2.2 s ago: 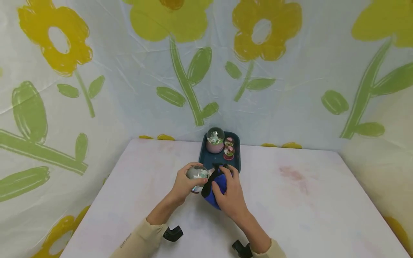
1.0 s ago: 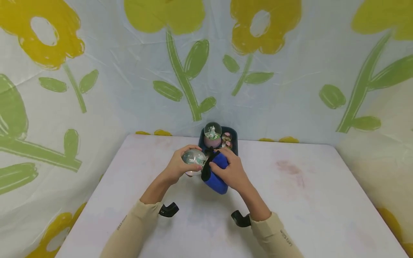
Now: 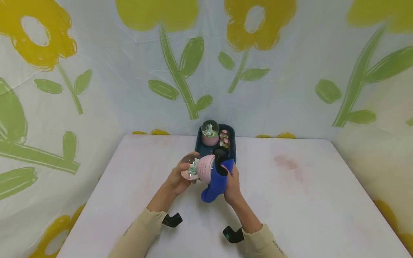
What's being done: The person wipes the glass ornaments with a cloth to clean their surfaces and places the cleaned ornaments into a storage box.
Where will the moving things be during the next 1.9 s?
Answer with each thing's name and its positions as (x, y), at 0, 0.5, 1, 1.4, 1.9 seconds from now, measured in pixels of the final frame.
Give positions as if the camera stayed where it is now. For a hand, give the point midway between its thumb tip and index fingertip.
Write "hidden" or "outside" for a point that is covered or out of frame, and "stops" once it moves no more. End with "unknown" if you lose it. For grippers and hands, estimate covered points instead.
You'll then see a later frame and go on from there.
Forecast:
glass snow globe with pink base: (199, 168) (198, 165) (195, 164) (195, 160) hidden

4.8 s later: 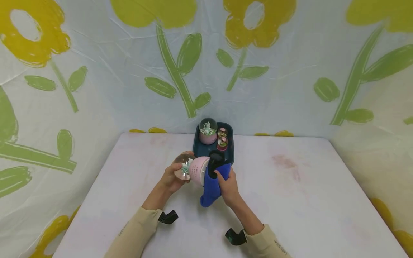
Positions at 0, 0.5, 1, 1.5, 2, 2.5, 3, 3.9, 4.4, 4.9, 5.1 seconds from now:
glass snow globe with pink base: (192, 168) (193, 163) (194, 167) (195, 177) (196, 170) (197, 163) (192, 162) (198, 156) (204, 143) stops
blue and black cleaning cloth: (214, 180) (209, 171) (214, 177) (222, 184) (219, 183) (214, 174) (212, 169) (241, 173) (251, 175) stops
left hand: (195, 159) (198, 158) (205, 167) (202, 171) (199, 161) (200, 158) (202, 161) (205, 152) (209, 139) (213, 135) (215, 137)
right hand: (221, 166) (214, 162) (214, 166) (222, 168) (226, 165) (219, 164) (213, 160) (247, 157) (257, 159) stops

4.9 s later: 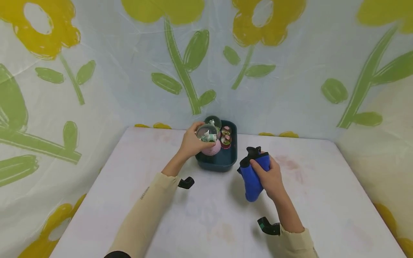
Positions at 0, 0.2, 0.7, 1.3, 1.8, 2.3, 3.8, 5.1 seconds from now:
blue and black cleaning cloth: (254, 173) (255, 173) (254, 177) (260, 178) (261, 178) (259, 177) (267, 157) (259, 157)
left hand: (217, 133) (218, 135) (220, 139) (221, 140) (221, 141) (220, 140) (210, 146) (206, 150)
right hand: (262, 157) (262, 157) (261, 161) (268, 161) (268, 161) (267, 160) (267, 145) (261, 148)

